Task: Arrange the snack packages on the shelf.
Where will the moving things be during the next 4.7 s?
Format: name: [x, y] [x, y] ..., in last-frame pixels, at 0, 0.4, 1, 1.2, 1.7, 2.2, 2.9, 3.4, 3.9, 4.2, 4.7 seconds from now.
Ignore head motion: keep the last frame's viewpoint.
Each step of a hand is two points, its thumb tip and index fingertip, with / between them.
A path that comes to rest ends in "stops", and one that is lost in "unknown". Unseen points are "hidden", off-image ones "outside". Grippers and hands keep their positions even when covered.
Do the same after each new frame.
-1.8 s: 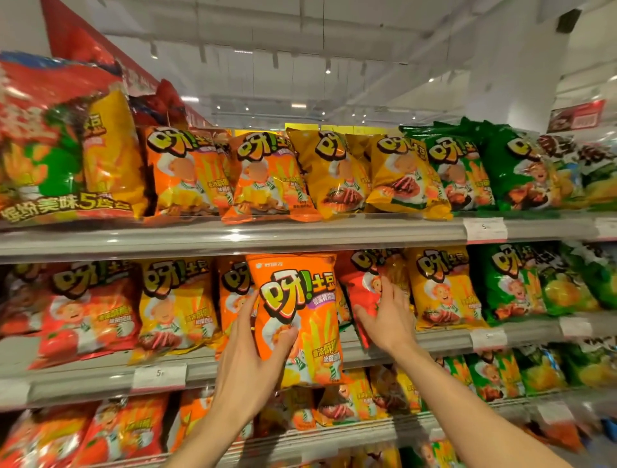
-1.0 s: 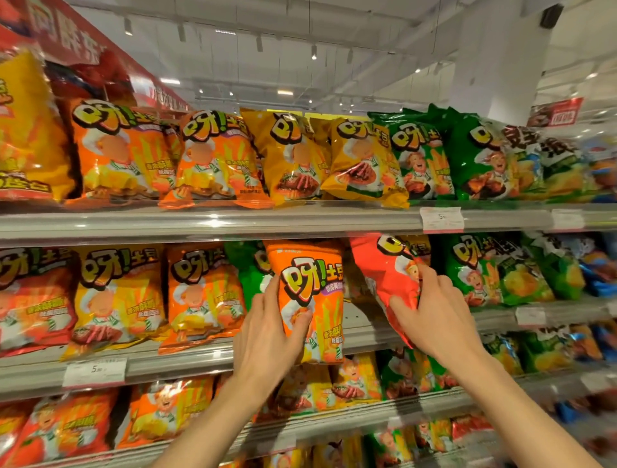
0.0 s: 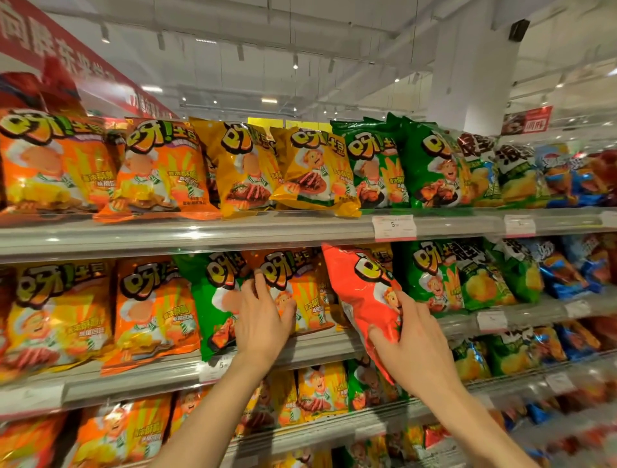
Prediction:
orange chip bag: [291, 291] [274, 294] stops
red chip bag: [368, 304] [321, 313] [145, 337] [26, 346] outside outside outside outside outside stops
yellow chip bag: [58, 317] [58, 317] [58, 317] [58, 317] [58, 317] [58, 317] [58, 317] [58, 317] [24, 316] [33, 314] outside
left hand: [291, 299]/[259, 274] [319, 297]/[302, 295] [106, 346]/[95, 325] outside outside outside outside outside [45, 326]/[20, 293] [60, 325]/[28, 289] outside
right hand: [373, 324]/[398, 286] [330, 340]/[352, 288] [98, 402]/[144, 317] outside outside outside outside outside/[5, 314] [106, 349]/[154, 299] stops

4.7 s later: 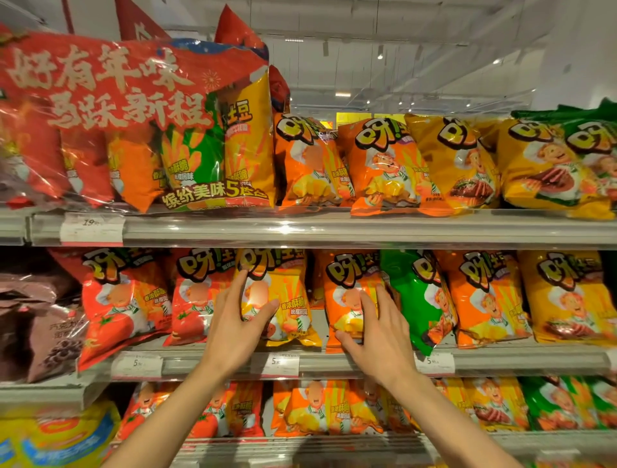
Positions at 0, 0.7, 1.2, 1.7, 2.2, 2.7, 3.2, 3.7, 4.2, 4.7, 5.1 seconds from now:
yellow chip bag: [278, 297] [326, 310] [345, 311] [369, 316] [427, 308] [425, 292] [432, 291] [437, 296] stops
green chip bag: [420, 299] [417, 285] [413, 282] [442, 294] [535, 303] [571, 318] [575, 307] [531, 304] [595, 319] [579, 323] [592, 319]
yellow chip bag: [569, 296] [569, 296] [569, 296] [569, 296] [569, 296] [569, 296] [569, 296] [569, 296] [565, 289] [534, 290] [540, 291]
left hand: [276, 299]/[245, 263] [325, 322]/[295, 277] [344, 325]/[312, 280] [372, 334]/[339, 287] [444, 320]/[403, 277] [449, 304]/[411, 273] [451, 302]/[420, 280] [566, 319]/[504, 303] [598, 317]/[547, 290] [565, 312]/[498, 289] [581, 304]/[491, 278]
right hand: [338, 329]/[364, 290] [403, 304]/[449, 269] [403, 300]/[444, 265] [444, 321]/[486, 267] [548, 351]/[601, 289] [584, 365]/outside [584, 351]/outside [541, 355]/[576, 296] outside [564, 305]/[602, 279] [570, 293]/[601, 270]

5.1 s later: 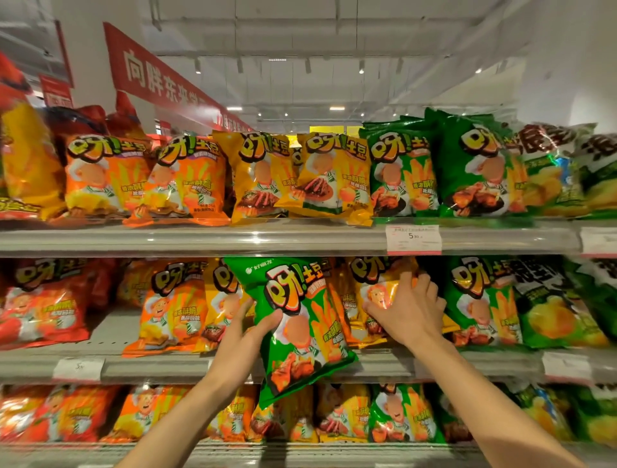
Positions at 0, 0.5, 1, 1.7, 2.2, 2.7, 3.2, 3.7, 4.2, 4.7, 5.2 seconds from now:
orange chip bag: [341, 299] [341, 299] [341, 299] [341, 299] [314, 301] [315, 300] [308, 307] [206, 319] [186, 326] [88, 332] [82, 309]
green chip bag: [297, 323] [348, 319] [396, 306] stops
yellow chip bag: [388, 299] [444, 317] [513, 330] [478, 326] [410, 317] [429, 319] [416, 325] [315, 306] [324, 297] [325, 305] [325, 305]
left hand: [282, 309]/[257, 285] [336, 300]/[304, 277] [398, 291]/[378, 284] [381, 303]/[362, 278] [330, 302]/[284, 284] [345, 306]/[296, 280] [338, 317]/[292, 267] [237, 339]/[184, 279] [217, 349]/[161, 290] [116, 356]/[53, 303] [88, 321]/[55, 276]
right hand: [363, 300]/[405, 277] [419, 323]/[478, 269] [500, 346]/[572, 294] [462, 341]/[529, 291] [388, 328]/[449, 280] [404, 335]/[465, 288] [394, 349]/[454, 296] [285, 317]/[337, 272] [293, 314]/[342, 287] [214, 329]/[236, 288] [139, 330]/[171, 302]

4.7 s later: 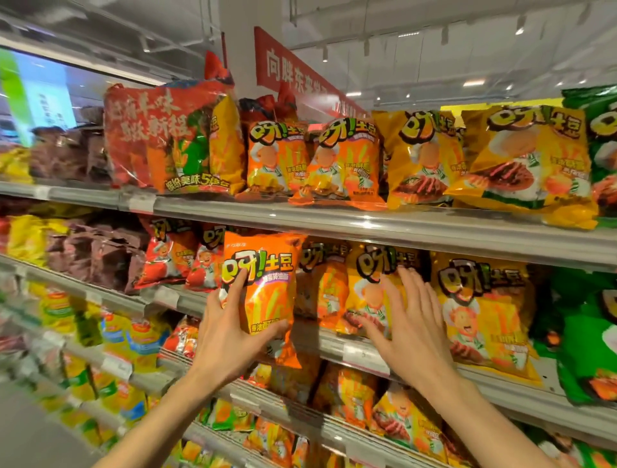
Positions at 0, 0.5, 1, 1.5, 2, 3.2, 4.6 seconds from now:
orange chip bag: [262, 294] [245, 271] [270, 271] [265, 271] stops
red chip bag: [169, 254] [169, 254] [169, 254] [169, 254] [169, 254] [168, 253] [181, 258]
left hand: [287, 321]/[243, 265] [255, 283]/[233, 242] [276, 274]/[259, 251] [264, 272]/[253, 251] [204, 272]/[197, 253] [157, 258]/[148, 227] [160, 224]/[174, 234]
right hand: [364, 316]/[386, 279] [289, 299]/[314, 279] [297, 301]/[322, 280] [295, 298]/[318, 276] [251, 282]/[280, 266] [180, 266]/[197, 243] [179, 229]/[210, 231]

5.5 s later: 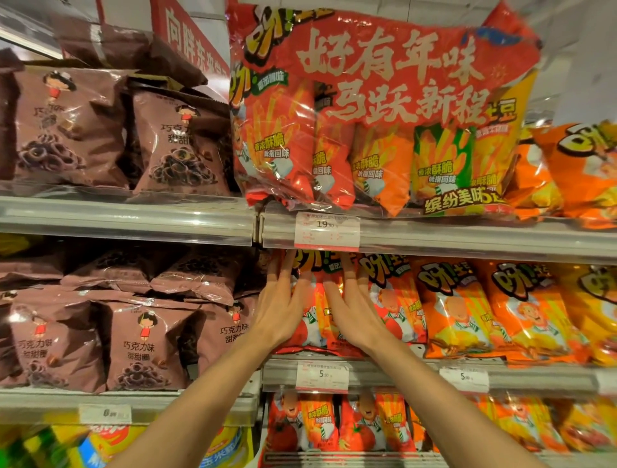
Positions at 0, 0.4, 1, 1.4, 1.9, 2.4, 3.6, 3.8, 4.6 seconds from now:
orange chip bag: [458, 309] [458, 309] [458, 309] [458, 309] [458, 309] [458, 309] [458, 309] [458, 309] [472, 310]
red chip bag: [316, 301] [304, 302] [308, 304] [302, 307] stops
left hand: [308, 275]/[295, 245] [290, 281]/[281, 254] [320, 299]/[314, 274] [388, 292]/[365, 267] [381, 277]/[354, 257] [389, 284]/[374, 271] [361, 302]/[347, 278] [429, 309]/[420, 293] [463, 281]/[430, 264]
right hand: [329, 280]/[341, 254] [324, 292]/[332, 267] [378, 288]/[386, 269] [405, 293]/[409, 282] [410, 296]/[416, 280] [421, 309]/[420, 281] [402, 291]/[413, 275] [468, 292]/[483, 279] [492, 309]/[488, 281]

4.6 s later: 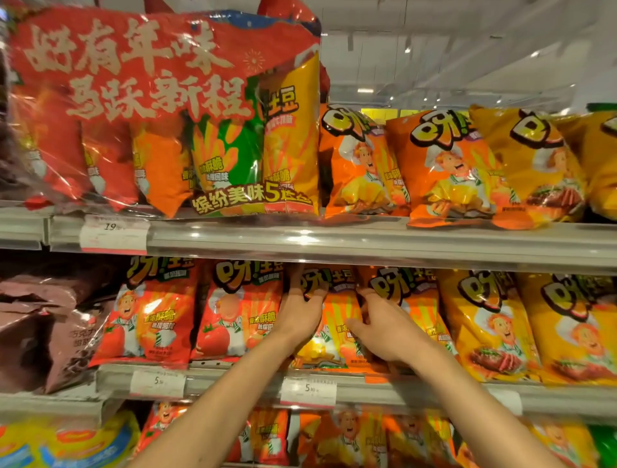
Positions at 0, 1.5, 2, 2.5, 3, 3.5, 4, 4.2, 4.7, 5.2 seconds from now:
orange chip bag: [333, 317] [332, 317] [323, 316] [325, 316] [320, 315] stops
orange chip bag: [413, 311] [413, 311] [413, 311] [413, 311] [413, 311] [413, 311] [413, 311] [413, 311] [403, 320] [406, 322]
left hand: [324, 285]/[303, 268] [346, 298]/[341, 299] [279, 302]/[283, 284] [269, 313]/[263, 278] [258, 309]/[254, 275] [264, 314]/[259, 276] [264, 313]/[259, 279] [289, 314]/[282, 282] [407, 304]/[386, 281] [405, 285]/[381, 262]
right hand: [346, 316]/[358, 286] [329, 333]/[361, 272] [318, 316]/[351, 273] [319, 290]/[367, 272] [305, 295]/[341, 281] [284, 314]/[309, 291] [287, 317]/[309, 286] [348, 308]/[370, 283] [422, 318]/[438, 291] [422, 320]/[445, 278]

